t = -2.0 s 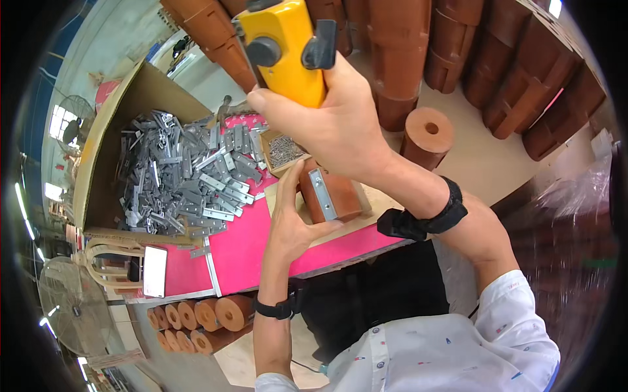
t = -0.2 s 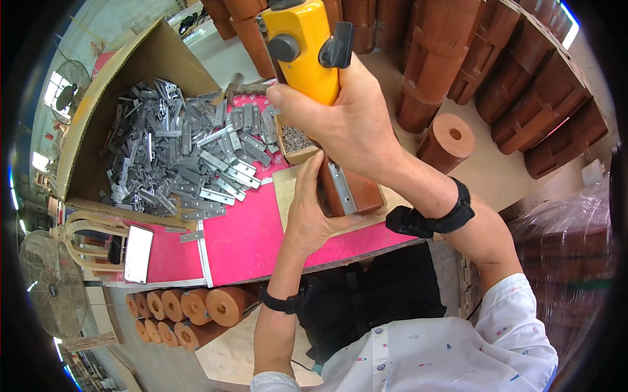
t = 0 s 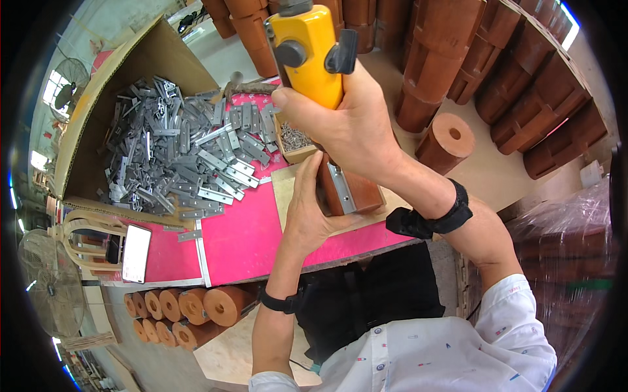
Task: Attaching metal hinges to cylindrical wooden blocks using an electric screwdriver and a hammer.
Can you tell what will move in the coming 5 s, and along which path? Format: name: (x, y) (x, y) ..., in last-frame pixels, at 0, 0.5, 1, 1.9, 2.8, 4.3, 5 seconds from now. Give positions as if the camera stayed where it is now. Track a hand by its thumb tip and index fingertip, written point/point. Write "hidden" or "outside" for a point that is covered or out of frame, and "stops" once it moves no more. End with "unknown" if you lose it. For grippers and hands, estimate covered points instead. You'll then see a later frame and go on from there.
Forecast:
yellow electric screwdriver: (310, 64) (310, 54) (305, 57) (289, 65) (338, 70) (439, 92) (457, 106)
right hand: (276, 103)/(299, 65) (270, 95)/(294, 55) (268, 101)/(293, 60) (262, 105)/(283, 63) (294, 95)/(298, 82) (407, 109)/(405, 88) (422, 130)/(431, 96)

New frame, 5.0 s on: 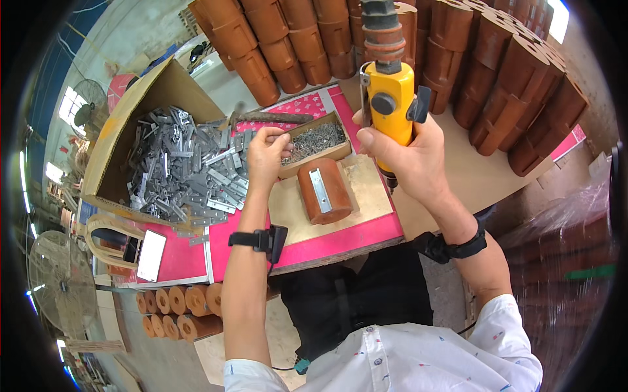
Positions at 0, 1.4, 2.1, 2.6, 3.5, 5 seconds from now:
yellow electric screwdriver: (391, 113) (342, 106) (290, 105) (287, 106) (283, 105) (287, 114)
left hand: (288, 137)/(285, 135) (318, 200)/(315, 183) (326, 206)/(315, 182) (325, 203)/(316, 184) (322, 200)/(317, 186) (334, 224)/(312, 174)
right hand: (358, 137)/(369, 109) (305, 134)/(318, 105) (255, 138)/(273, 107) (256, 136)/(273, 104) (253, 139)/(269, 106) (262, 150)/(281, 113)

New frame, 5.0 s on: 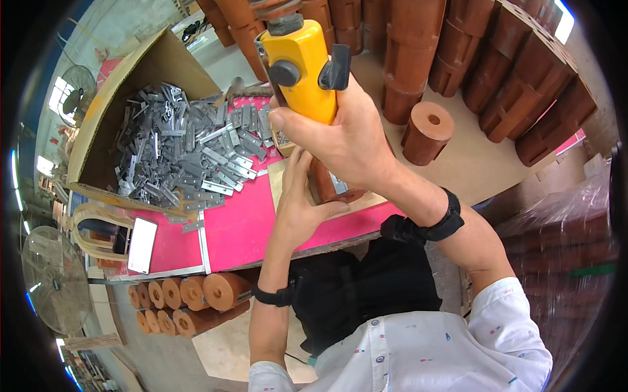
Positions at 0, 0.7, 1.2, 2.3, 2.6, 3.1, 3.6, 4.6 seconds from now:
yellow electric screwdriver: (304, 80) (306, 87) (320, 85) (409, 98) (398, 102) (391, 112) (398, 114) (396, 117)
brown cylindrical wooden block: (336, 182) (336, 182) (336, 182) (352, 171) (342, 167) stops
left hand: (342, 207)/(318, 153) (346, 209)/(317, 153) (346, 207)/(312, 149) (357, 191)/(349, 145) (340, 200)/(324, 145) (342, 203)/(323, 144) (267, 159)/(255, 141) (290, 142)/(289, 139)
right hand: (274, 121)/(296, 80) (273, 132)/(289, 83) (284, 129)/(301, 87) (377, 124)/(385, 93) (369, 128)/(377, 99) (361, 133)/(369, 105) (368, 139)/(375, 113) (370, 145)/(376, 114)

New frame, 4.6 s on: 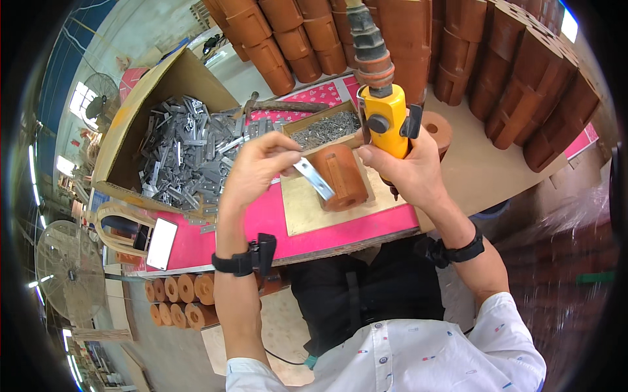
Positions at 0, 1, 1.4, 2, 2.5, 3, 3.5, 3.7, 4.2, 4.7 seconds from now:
yellow electric screwdriver: (386, 127) (375, 129) (375, 129) (370, 127) (365, 121) (353, 110) (345, 88) (337, 82) (265, 84) (265, 84)
brown cylindrical wooden block: (339, 177) (339, 177) (339, 177) (340, 177) (339, 182) (340, 181) (340, 176) (345, 186) (347, 205) (343, 209)
silver metal hinge plate: (313, 177) (335, 179) (336, 178) (337, 176) (334, 174) (336, 173) (342, 172) (342, 163) (346, 180) (339, 185)
left hand: (296, 153)/(295, 150) (344, 202)/(335, 164) (346, 202)/(333, 166) (347, 196)/(333, 167) (347, 184)/(328, 147) (350, 182)/(330, 146) (353, 206)/(328, 150) (355, 197)/(328, 153) (351, 200)/(341, 175) (369, 242)/(333, 176)
right hand: (361, 154)/(368, 125) (352, 157)/(360, 128) (350, 157)/(358, 126) (345, 152)/(353, 124) (342, 149)/(351, 118) (330, 139)/(343, 110) (323, 112)/(340, 81) (323, 105)/(338, 67) (363, 169)/(356, 148) (351, 181)/(341, 179)

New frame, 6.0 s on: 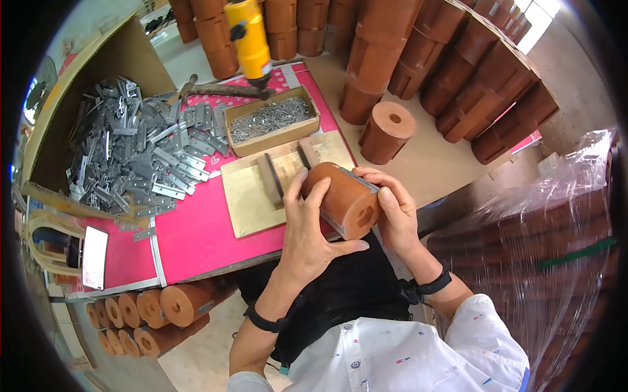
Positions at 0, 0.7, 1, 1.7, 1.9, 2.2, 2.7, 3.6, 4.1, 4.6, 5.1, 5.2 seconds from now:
brown cylindrical wooden block: (342, 200) (352, 207) (355, 211) (344, 210) (344, 214) (345, 216) (346, 219) (322, 215) (334, 225) (337, 232) (343, 232) (343, 232)
silver metal hinge plate: (333, 224) (348, 236) (353, 238) (324, 224) (322, 229) (316, 234) (329, 254) hidden hidden hidden hidden hidden
silver metal hinge plate: (356, 178) (368, 191) (372, 194) (356, 188) (353, 190) (352, 190) (362, 204) (317, 195) (330, 201) (331, 211) (338, 213) (338, 213)
left hand: (366, 248)/(322, 176) (366, 248)/(346, 191) (371, 250)/(355, 195) (355, 243)/(316, 183) (350, 243)/(311, 185) (350, 249)/(313, 183) (360, 265)/(315, 191) (327, 259)/(290, 189) (321, 255)/(317, 202) (322, 260)/(326, 213) (325, 264)/(330, 209) (326, 264)/(330, 208)
right hand: (381, 193)/(362, 181) (395, 203)/(374, 190) (399, 204)/(376, 192) (381, 217)/(364, 188) (375, 222)/(361, 187) (369, 232)/(362, 192) (391, 203)/(356, 191) (369, 234)/(366, 196) (342, 264)/(352, 196) (345, 263)/(347, 213) (360, 251)/(367, 233) (360, 251)/(366, 233)

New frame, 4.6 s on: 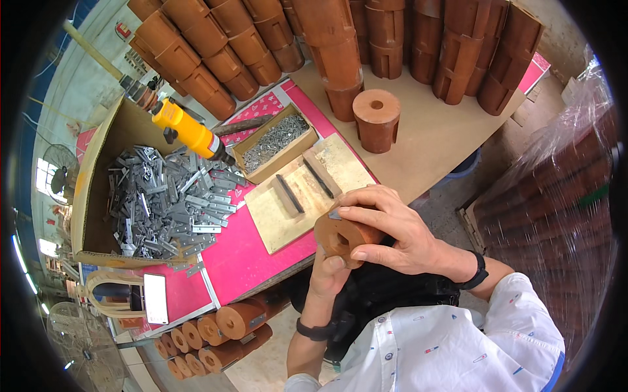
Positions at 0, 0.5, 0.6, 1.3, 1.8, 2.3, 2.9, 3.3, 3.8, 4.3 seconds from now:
silver metal hinge plate: (337, 213) (343, 213) (343, 213) (355, 205) (348, 211) (354, 210) (355, 213) (364, 225) (364, 226) (358, 219)
left hand: (340, 259)/(343, 213) (342, 262)/(345, 209) (342, 262)/(345, 208) (363, 258)/(319, 205) (355, 264)/(310, 213) (357, 260)/(316, 209) (354, 263)/(316, 209) (358, 269)/(327, 220) (357, 268)/(328, 222) (355, 266)/(321, 216)
right hand: (353, 259)/(344, 213) (366, 245)/(367, 226) (366, 245)/(367, 226) (364, 219)/(356, 202) (365, 230)/(348, 204) (371, 226)/(350, 203) (369, 225)/(351, 207) (360, 213)/(349, 203) (361, 216)/(352, 204) (379, 230)/(361, 210)

